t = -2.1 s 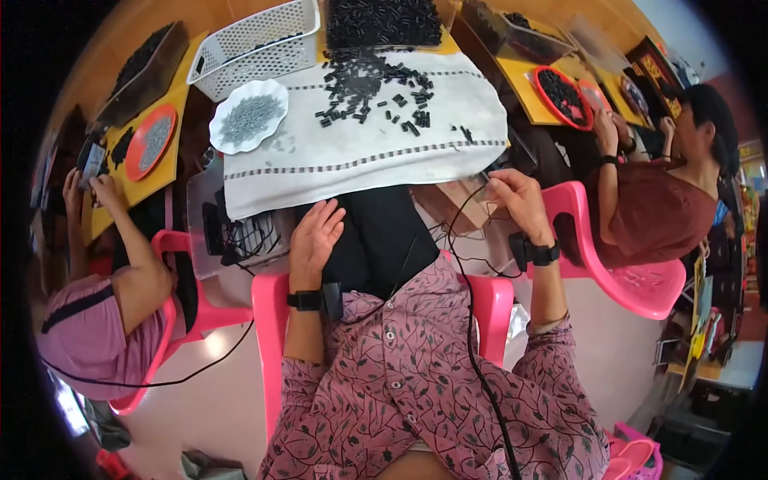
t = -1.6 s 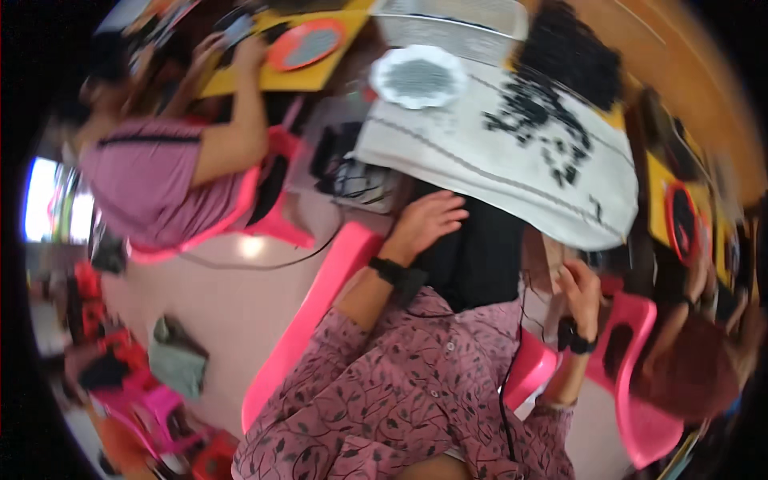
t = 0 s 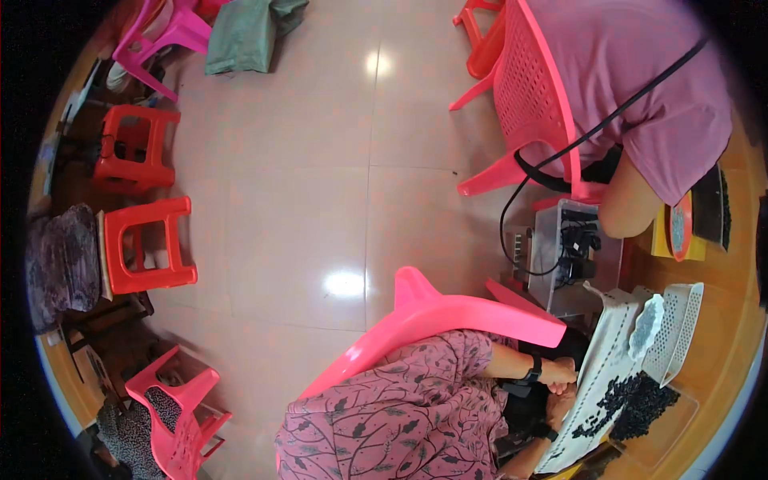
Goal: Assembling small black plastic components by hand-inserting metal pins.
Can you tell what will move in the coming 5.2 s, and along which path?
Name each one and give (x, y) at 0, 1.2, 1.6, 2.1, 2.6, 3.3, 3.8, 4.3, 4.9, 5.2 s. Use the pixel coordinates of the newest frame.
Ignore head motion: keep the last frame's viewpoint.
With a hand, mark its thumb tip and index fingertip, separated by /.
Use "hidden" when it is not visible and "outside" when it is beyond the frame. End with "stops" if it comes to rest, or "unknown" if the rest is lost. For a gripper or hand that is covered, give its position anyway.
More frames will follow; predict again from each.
left hand: (572, 376)/(566, 384) (546, 383)/(539, 380) (547, 370)/(542, 373) (547, 368)/(544, 371) (553, 365)/(550, 366) (542, 380)/(536, 379) (541, 386)/(535, 386) (531, 396)/(527, 398) (524, 399)/(527, 400) (529, 394)/(526, 395)
right hand: (564, 377)/(562, 383) (521, 381)/(529, 377) (519, 375)/(531, 370) (521, 376)/(534, 373) (530, 378)/(543, 374) (563, 411)/(565, 402) (559, 417)/(560, 411) (565, 386)/(568, 377) (567, 348)/(587, 344) (562, 365)/(577, 359)

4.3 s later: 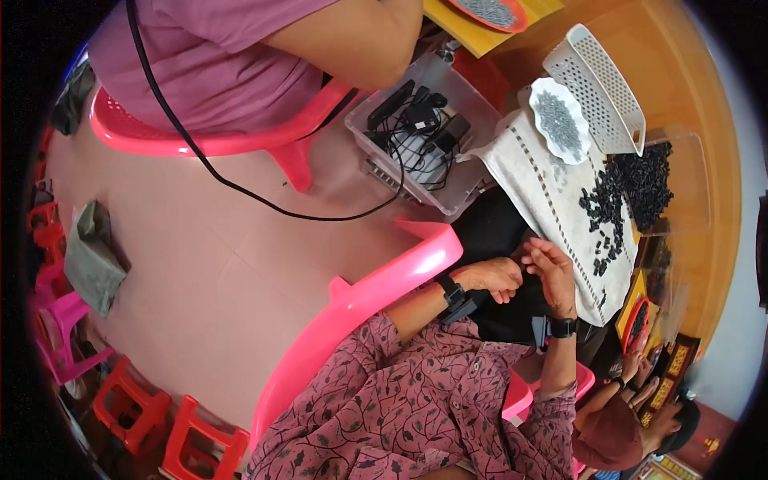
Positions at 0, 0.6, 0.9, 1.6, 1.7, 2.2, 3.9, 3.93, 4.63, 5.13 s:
left hand: (519, 285)/(519, 286) (515, 293)/(523, 288) (515, 285)/(516, 286) (512, 269)/(513, 267) (514, 269)/(514, 267) (513, 263)/(512, 262) (515, 304)/(504, 303) (514, 305)/(502, 304) (510, 292)/(510, 287) (510, 312)/(492, 312)
right hand: (538, 252)/(534, 239) (502, 221)/(522, 194) (515, 238)/(528, 214) (538, 279)/(554, 260) (541, 279)/(556, 260) (514, 290)/(517, 271) (532, 279)/(528, 274) stops

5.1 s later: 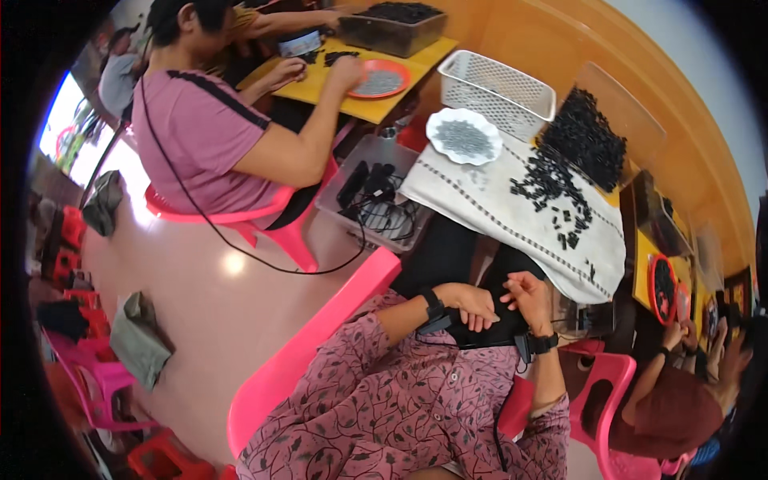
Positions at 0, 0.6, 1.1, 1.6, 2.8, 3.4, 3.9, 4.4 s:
left hand: (497, 321)/(484, 329) (500, 301)/(502, 299) (499, 323)/(488, 331) (504, 302)/(505, 298) (498, 266)/(504, 263) (489, 273)/(494, 274) stops
right hand: (510, 281)/(508, 277) (514, 282)/(510, 279) (513, 281)/(510, 278) (517, 280)/(514, 277) (522, 276)/(522, 274) (517, 284)/(516, 282) (513, 292)/(510, 288) (516, 296)/(514, 293)

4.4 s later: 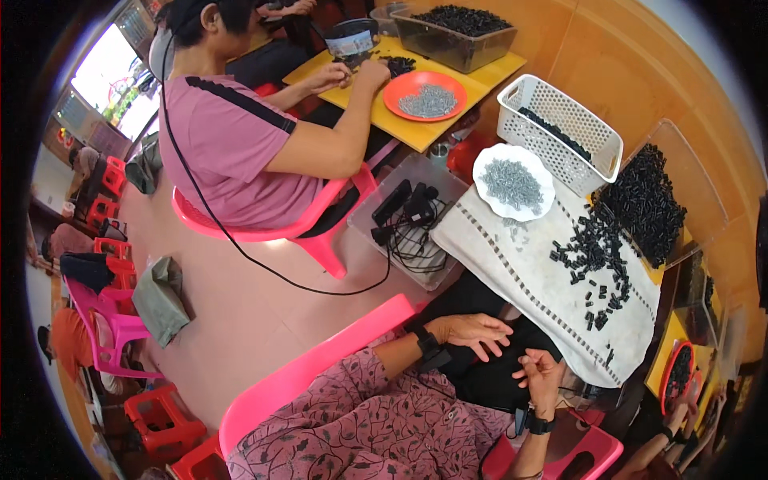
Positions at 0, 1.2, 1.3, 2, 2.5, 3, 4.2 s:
left hand: (502, 335)/(510, 334) (511, 350)/(517, 351) (513, 351)/(521, 349) (521, 352)/(527, 355) (520, 353)/(535, 351) (523, 354)/(532, 352) (507, 355)/(513, 351)
right hand: (526, 358)/(526, 354) (514, 307)/(512, 292) (525, 302)/(519, 289) (535, 297)/(523, 286) (476, 295)/(468, 279) (482, 278)/(472, 254) (510, 286)/(512, 270)

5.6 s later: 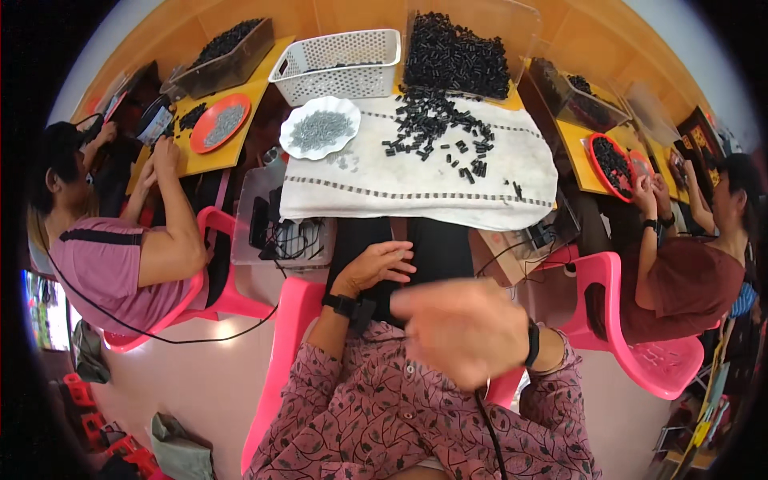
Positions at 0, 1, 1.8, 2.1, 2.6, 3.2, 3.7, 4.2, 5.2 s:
left hand: (405, 251)/(416, 245) (377, 173)/(386, 165) (377, 179)/(388, 170) (377, 179)/(388, 171) (383, 172)/(394, 167) (419, 92)/(405, 85) (422, 85)/(407, 73) (416, 90)/(397, 78) (404, 93)/(399, 85)
right hand: (425, 340)/(413, 326) (500, 144)/(503, 134) (502, 100)/(516, 98) (484, 91)/(500, 77) (504, 88)/(519, 80) (511, 88)/(518, 96) (514, 88)/(516, 94) (520, 97)/(520, 103) (445, 70)/(455, 65)

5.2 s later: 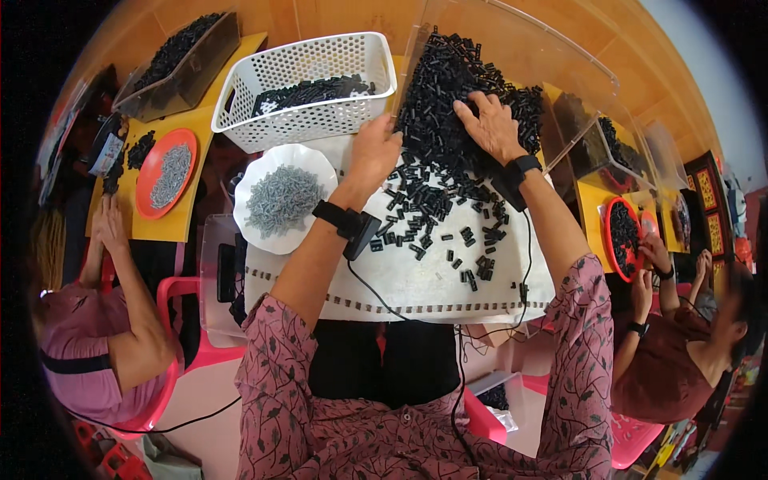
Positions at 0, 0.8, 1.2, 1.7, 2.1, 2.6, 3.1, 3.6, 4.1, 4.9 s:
pile of small black plastic parts: (442, 186) (438, 193) (442, 207) (447, 203) (447, 203) (445, 200) (438, 215) (447, 218) (447, 218) (449, 228)
left hand: (399, 134)/(394, 119) (397, 135)/(392, 119) (395, 135)/(392, 118) (400, 134)/(396, 118) (398, 134)/(396, 119) (400, 131)/(396, 119) (405, 132)/(399, 119) (395, 144)/(389, 137) (421, 158)/(407, 140) (447, 190)/(448, 173)
right hand: (458, 107)/(470, 96) (442, 171)/(448, 157) (438, 205)/(439, 180) (496, 143)/(519, 127) (489, 132)/(506, 113) (446, 155)/(455, 140) (440, 194)/(442, 180) (477, 196)/(475, 172) (509, 196)/(511, 175) (481, 215)/(467, 190)

